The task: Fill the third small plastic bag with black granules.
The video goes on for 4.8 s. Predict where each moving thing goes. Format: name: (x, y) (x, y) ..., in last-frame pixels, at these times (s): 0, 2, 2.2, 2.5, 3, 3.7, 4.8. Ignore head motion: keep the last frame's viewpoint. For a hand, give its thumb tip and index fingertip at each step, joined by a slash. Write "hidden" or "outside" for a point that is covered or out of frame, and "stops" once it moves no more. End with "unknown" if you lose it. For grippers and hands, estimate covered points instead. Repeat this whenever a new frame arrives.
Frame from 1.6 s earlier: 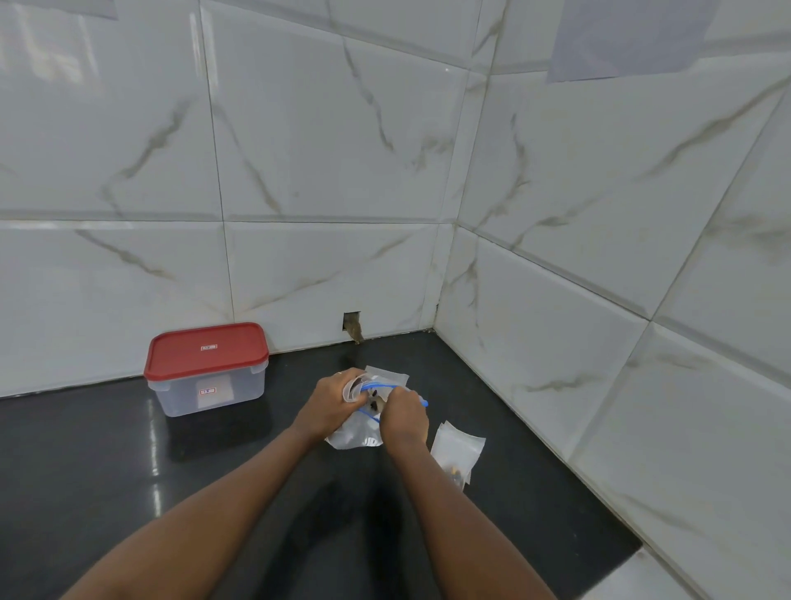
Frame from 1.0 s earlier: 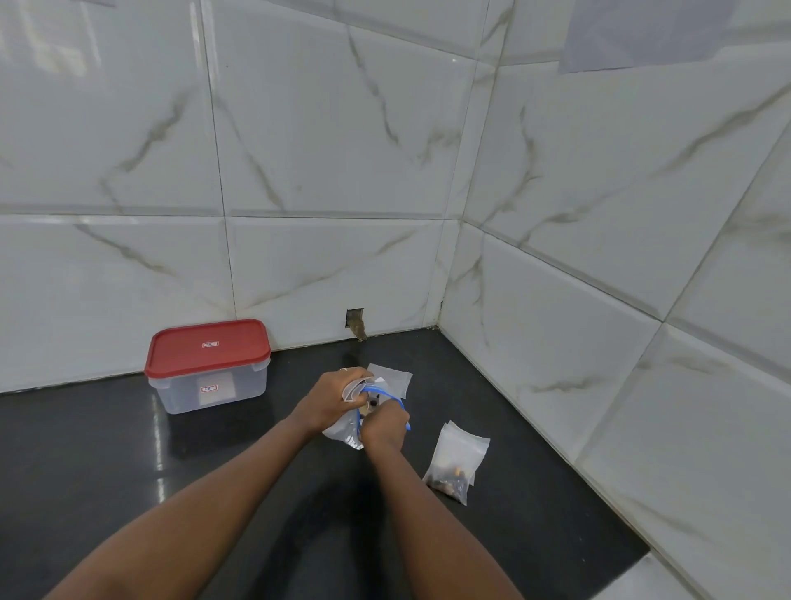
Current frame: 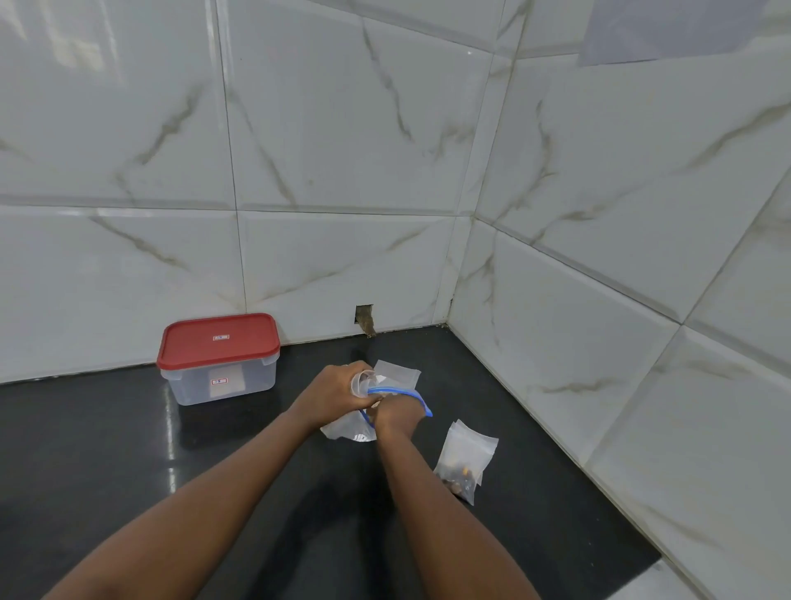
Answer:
large clear zip bag with blue seal: (358, 421) (354, 414) (356, 417) (356, 416) (370, 399) (376, 396) (381, 401)
small wooden spoon: (374, 406) hidden hidden hidden (382, 399) (420, 390) (431, 384)
small clear plastic bag: (362, 384) (357, 383) (356, 392) (357, 387) (364, 362) (358, 355) (366, 361)
left hand: (383, 399)/(373, 378) (364, 394)/(361, 371) (366, 401)/(363, 381) (366, 390)/(358, 375) (370, 371)/(361, 358) (372, 371)/(353, 342) (381, 376)/(364, 347)

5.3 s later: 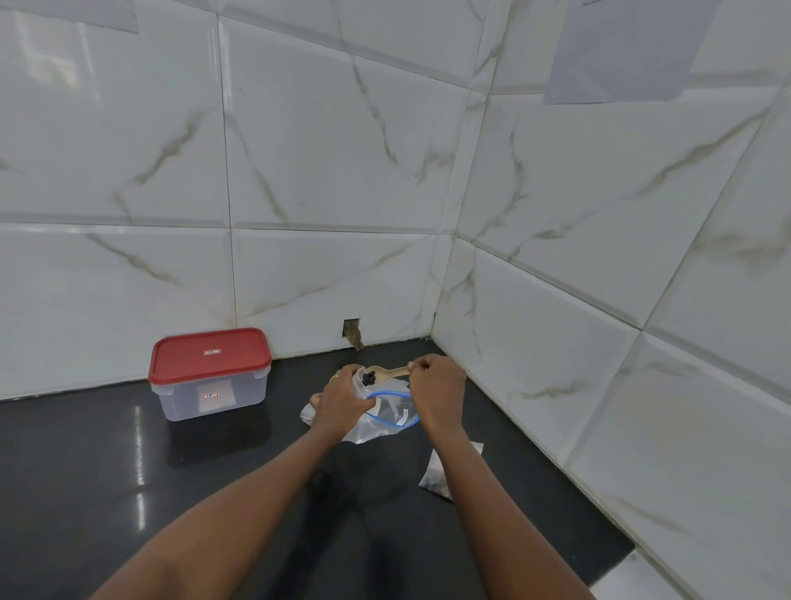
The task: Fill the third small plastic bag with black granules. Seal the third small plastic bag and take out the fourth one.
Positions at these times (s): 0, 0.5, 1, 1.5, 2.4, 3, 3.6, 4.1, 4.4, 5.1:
large clear zip bag with blue seal: (374, 414) (375, 412) (373, 410) (344, 411) (322, 415) stops
small wooden spoon: (392, 372) (401, 369) (401, 407) (348, 433) (359, 437) (366, 439) stops
small clear plastic bag: (362, 382) (360, 380) (355, 379) (327, 394) (424, 435) (423, 436) (425, 435) (426, 444) (430, 453) (447, 477)
left hand: (378, 395)/(362, 369) (377, 392)/(359, 366) (372, 388)/(355, 366) (345, 415)/(335, 373) (419, 411)/(423, 409) (405, 409)/(409, 412) (423, 414)/(420, 413) (429, 421)/(429, 422) (427, 431)/(430, 430) (435, 444)/(433, 450)
right hand: (417, 359)/(412, 364) (432, 360)/(426, 361) (435, 400)/(425, 406) (360, 440)/(351, 451) (437, 420)/(430, 421) (443, 423)/(442, 421) (449, 429)/(442, 423) (445, 434)/(436, 427) (449, 448)/(435, 439) (474, 476)/(467, 466)

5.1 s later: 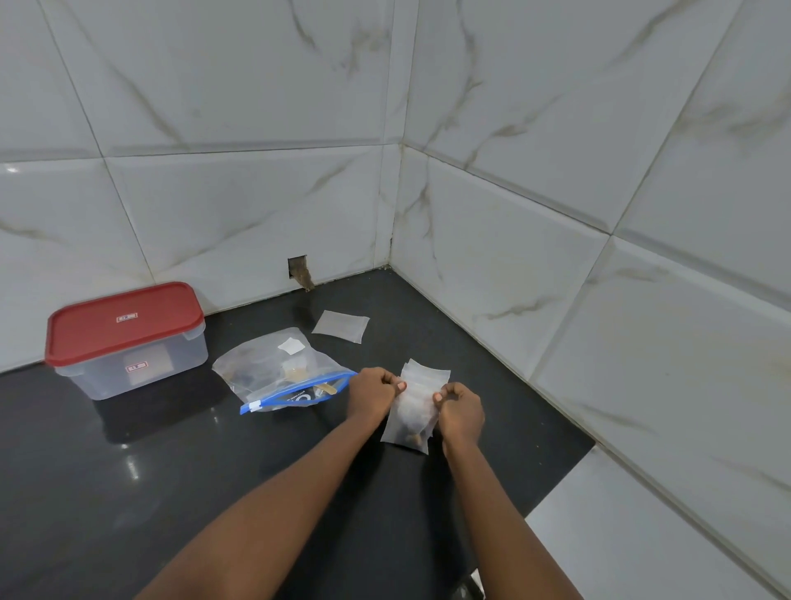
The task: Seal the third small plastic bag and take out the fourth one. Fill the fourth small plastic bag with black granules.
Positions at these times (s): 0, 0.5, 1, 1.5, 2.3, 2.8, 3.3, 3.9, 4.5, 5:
large clear zip bag with blue seal: (281, 370) (281, 370) (281, 370) (281, 370) (281, 370) (281, 370) (281, 370) (281, 370) (278, 387) (283, 371)
small wooden spoon: (325, 390) (325, 390) (325, 390) (325, 390) (325, 390) (325, 390) (325, 390) (325, 390) (315, 388) (288, 378)
small clear plastic bag: (341, 327) (341, 327) (341, 327) (345, 312) (367, 326) (365, 334) (365, 346) (363, 330) (315, 337) (276, 335)
left hand: (400, 381)/(399, 387) (412, 373)/(403, 370) (356, 326)/(352, 325) (340, 315)/(337, 322) (355, 310)/(359, 320) (372, 308)/(358, 329) (385, 321)/(369, 329) (380, 352)/(376, 316) (333, 364)/(323, 313) (291, 352)/(280, 320)
right hand: (442, 406)/(434, 398) (447, 388)/(452, 385) (372, 329)/(372, 339) (353, 321)/(351, 326) (369, 312)/(365, 311) (380, 315)/(377, 305) (389, 327)/(387, 332) (355, 335)/(350, 341) (320, 387)/(319, 384) (310, 381)/(302, 373)

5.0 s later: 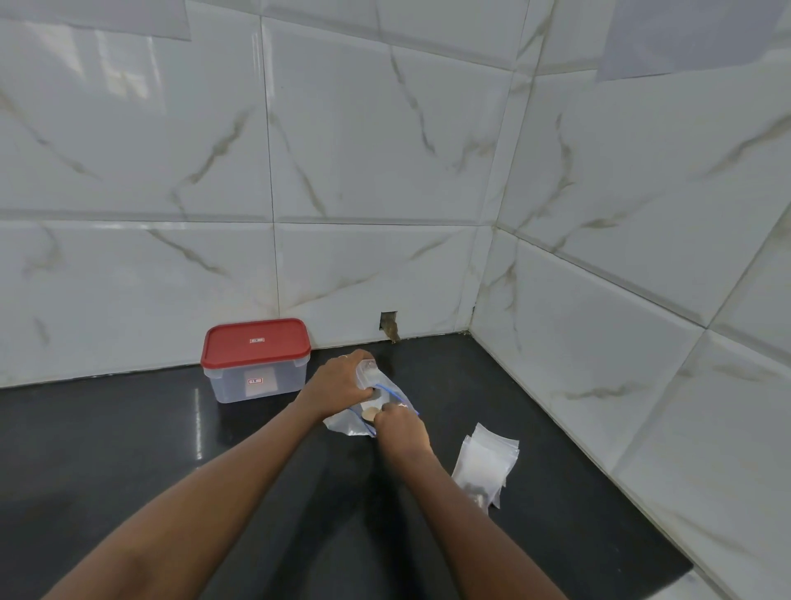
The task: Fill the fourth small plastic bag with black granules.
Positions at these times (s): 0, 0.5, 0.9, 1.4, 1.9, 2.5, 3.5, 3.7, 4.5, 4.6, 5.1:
large clear zip bag with blue seal: (363, 409) (365, 389) (380, 396) (379, 395) (396, 391) (388, 399) (403, 393) (403, 394) (396, 387) (397, 386) (407, 381)
small wooden spoon: (372, 413) (373, 389) (380, 392) (387, 396) (395, 400) (385, 404) (385, 397) (388, 402) (394, 389) (394, 389) hidden
small clear plastic bag: (367, 374) (348, 372) (363, 363) (346, 370) (397, 356) (363, 371) (373, 366) (376, 368) (379, 359) (381, 357) (388, 362)
left hand: (379, 390)/(373, 361) (347, 393)/(346, 362) (359, 373)/(358, 354) (357, 377)/(338, 366) (385, 368)/(394, 341) (360, 382)/(363, 362) (388, 380)/(374, 356) (386, 384)/(377, 356) (386, 374)/(378, 345) (388, 372)/(378, 344) (398, 380)/(387, 351)
right hand: (389, 421)/(383, 412) (392, 389)/(386, 382) (393, 405)/(388, 401) (385, 421)/(378, 423) (395, 407)/(395, 405) (395, 417)/(389, 412) (389, 394)/(392, 392) (394, 403)/(388, 406) (410, 393)/(405, 395) stops

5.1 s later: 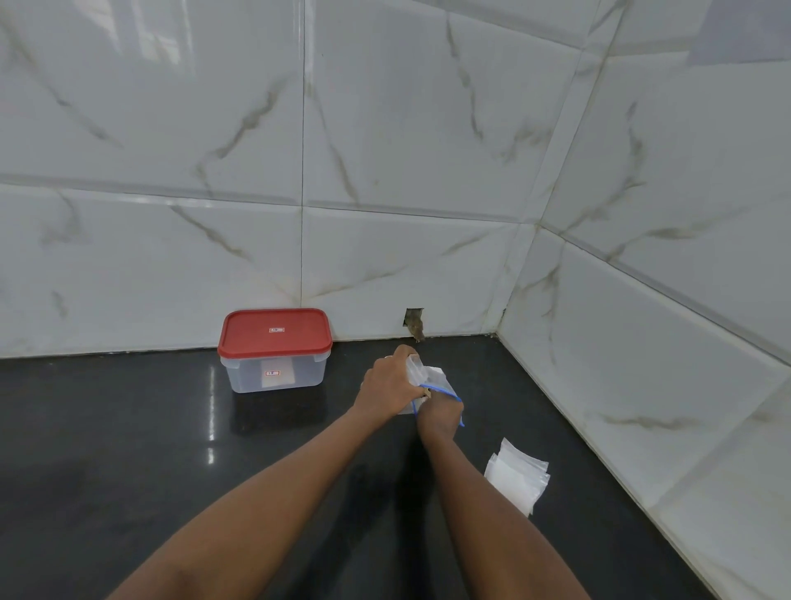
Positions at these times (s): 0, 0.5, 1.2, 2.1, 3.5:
large clear zip bag with blue seal: (431, 386) (434, 386) (425, 386) (438, 400) (424, 407)
small wooden spoon: hidden hidden (455, 394) (462, 371) hidden
small clear plastic bag: (415, 369) (413, 371) (405, 347) (413, 369) (404, 383)
left hand: (425, 389)/(414, 355) (426, 386)/(410, 358) (423, 371)/(402, 337) (430, 392)/(415, 352) (418, 394)/(414, 368)
right hand: (432, 400)/(428, 400) (436, 405)/(428, 403) (483, 407)/(472, 397) (513, 381)/(494, 372) (432, 422)/(431, 409)

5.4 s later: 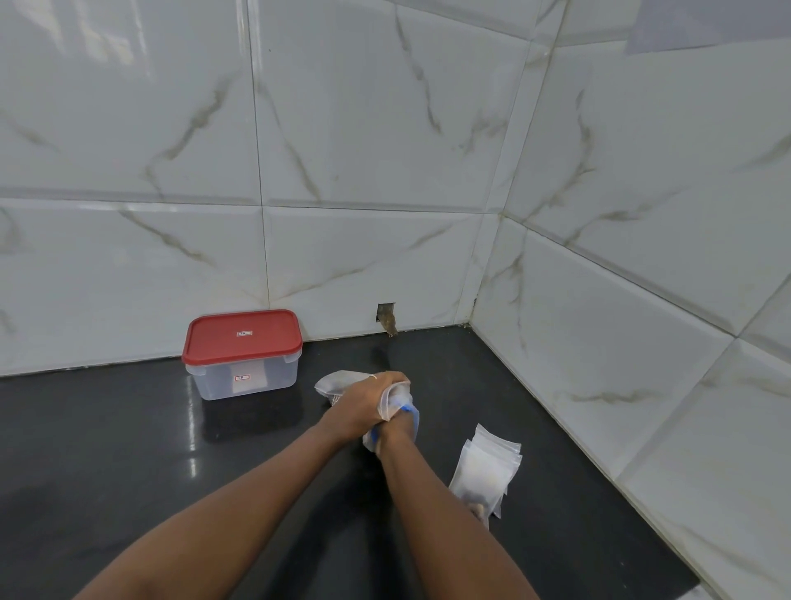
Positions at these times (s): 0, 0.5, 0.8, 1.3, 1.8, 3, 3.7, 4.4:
large clear zip bag with blue seal: (355, 396) (347, 399) (343, 402) (384, 397) (382, 396) (388, 405) (385, 400) (384, 381)
small wooden spoon: hidden hidden hidden (417, 399) (436, 395) (392, 363) (402, 394) hidden
small clear plastic bag: (394, 400) (398, 386) (399, 378) (382, 354) (374, 351) (373, 366) (364, 365) (354, 366)

